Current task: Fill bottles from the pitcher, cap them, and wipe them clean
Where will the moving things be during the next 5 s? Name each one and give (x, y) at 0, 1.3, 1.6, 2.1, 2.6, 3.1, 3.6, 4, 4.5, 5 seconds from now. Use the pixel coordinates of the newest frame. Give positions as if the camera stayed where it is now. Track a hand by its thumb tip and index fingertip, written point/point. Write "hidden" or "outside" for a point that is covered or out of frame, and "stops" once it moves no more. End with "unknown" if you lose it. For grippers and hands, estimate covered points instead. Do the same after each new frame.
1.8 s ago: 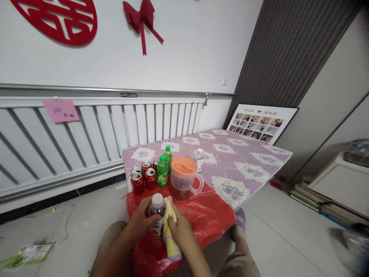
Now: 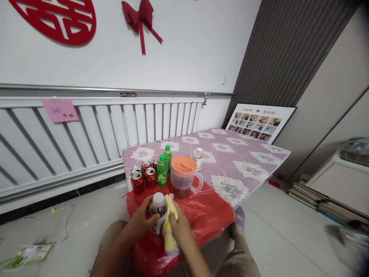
yellow cloth: (170, 226) (172, 218) (172, 225) (172, 220) (170, 218) (168, 226) (166, 233) (166, 230) (167, 231) (168, 218)
right hand: (172, 211)/(170, 198) (174, 212)/(170, 196) (172, 211)/(168, 197) (173, 211)/(169, 194) (171, 210)/(168, 192) (171, 215)/(171, 197) (169, 222)/(170, 202) (169, 221)/(170, 201) (170, 220)/(168, 200) (170, 214)/(164, 194)

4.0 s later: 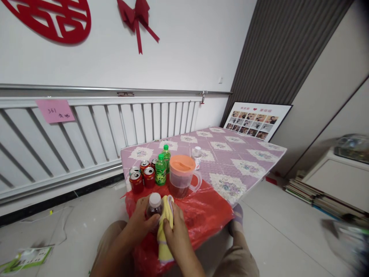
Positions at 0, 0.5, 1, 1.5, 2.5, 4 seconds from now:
yellow cloth: (165, 229) (166, 230) (167, 216) (169, 233) (166, 216) (162, 221)
right hand: (168, 219)/(169, 200) (169, 218)/(167, 199) (170, 212)/(163, 193) (173, 232)/(165, 209) (169, 209)/(165, 190) (166, 213)/(169, 194)

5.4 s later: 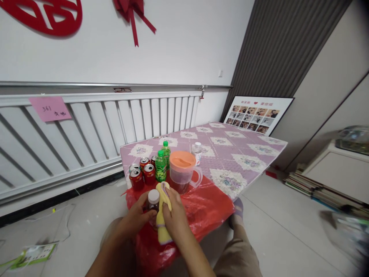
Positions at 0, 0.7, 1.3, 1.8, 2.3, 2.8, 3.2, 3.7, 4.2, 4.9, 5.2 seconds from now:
yellow cloth: (163, 212) (163, 227) (166, 226) (165, 221) (160, 215) (163, 227) (164, 226) (164, 209) (164, 219) (163, 229) (161, 215)
left hand: (156, 211)/(157, 192) (156, 211)/(156, 193) (155, 211)/(156, 192) (155, 211)/(156, 192) (156, 211)/(156, 192) (160, 210)/(155, 190) (158, 207)/(149, 189) (156, 209)/(154, 192) stops
right hand: (166, 204)/(164, 185) (166, 221)/(163, 201) (168, 211)/(166, 196) (167, 206)/(166, 192) (164, 206)/(165, 188) (167, 214)/(168, 199) (168, 214)/(169, 198) (166, 199)/(164, 183) (166, 211)/(166, 193) (168, 217)/(168, 200) (164, 207)/(164, 189)

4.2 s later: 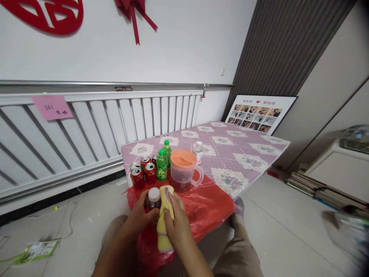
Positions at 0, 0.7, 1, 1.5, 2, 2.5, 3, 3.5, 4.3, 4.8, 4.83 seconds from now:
yellow cloth: (165, 218) (164, 228) (162, 214) (163, 217) (165, 221) (165, 209) (165, 217) (167, 222) (167, 215) stops
right hand: (167, 210)/(167, 192) (168, 216)/(169, 199) (165, 206)/(165, 188) (167, 208)/(169, 191) (169, 208)/(168, 194) (168, 199)/(167, 184) (169, 206)/(168, 191) (170, 209)/(169, 197) (171, 210)/(171, 196) (169, 200)/(167, 188) (169, 202)/(167, 190)

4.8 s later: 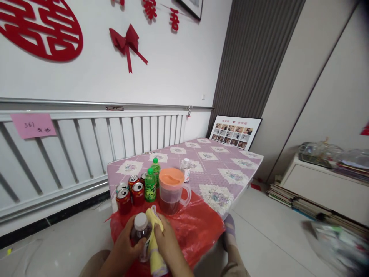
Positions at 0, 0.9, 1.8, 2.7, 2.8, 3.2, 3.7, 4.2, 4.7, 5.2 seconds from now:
yellow cloth: (155, 241) (156, 249) (157, 247) (157, 241) (155, 237) (158, 252) (156, 249) (158, 246) (163, 254) (157, 241)
right hand: (157, 225)/(155, 212) (157, 232)/(153, 218) (158, 232)/(152, 219) (156, 226)/(152, 212) (155, 222)/(151, 207) (157, 233)/(152, 219) (158, 230)/(156, 215) (159, 239)/(153, 217) (158, 231)/(147, 221) (157, 224)/(152, 206)

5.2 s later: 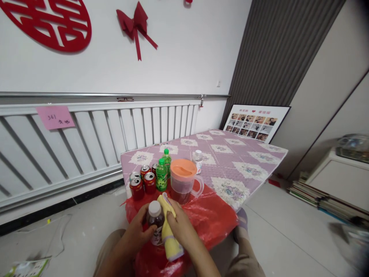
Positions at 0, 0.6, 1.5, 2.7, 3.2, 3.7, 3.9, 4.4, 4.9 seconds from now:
yellow cloth: (170, 228) (170, 237) (163, 215) (168, 228) (169, 220) (173, 230) (171, 226) (171, 232) (168, 212)
left hand: (154, 226)/(155, 204) (155, 225)/(156, 204) (155, 226)/(156, 202) (153, 229)/(154, 204) (152, 232)/(156, 208) (151, 233)/(155, 206) (155, 232)/(154, 208) (156, 229)/(153, 204) (157, 226)/(157, 205)
right hand: (169, 212)/(164, 195) (172, 225)/(168, 203) (156, 198)/(151, 189) (169, 219)/(165, 206) (168, 211)/(161, 201) (168, 213)/(162, 207) (171, 212)/(167, 202) (169, 217)/(164, 207) (164, 201)/(155, 191)

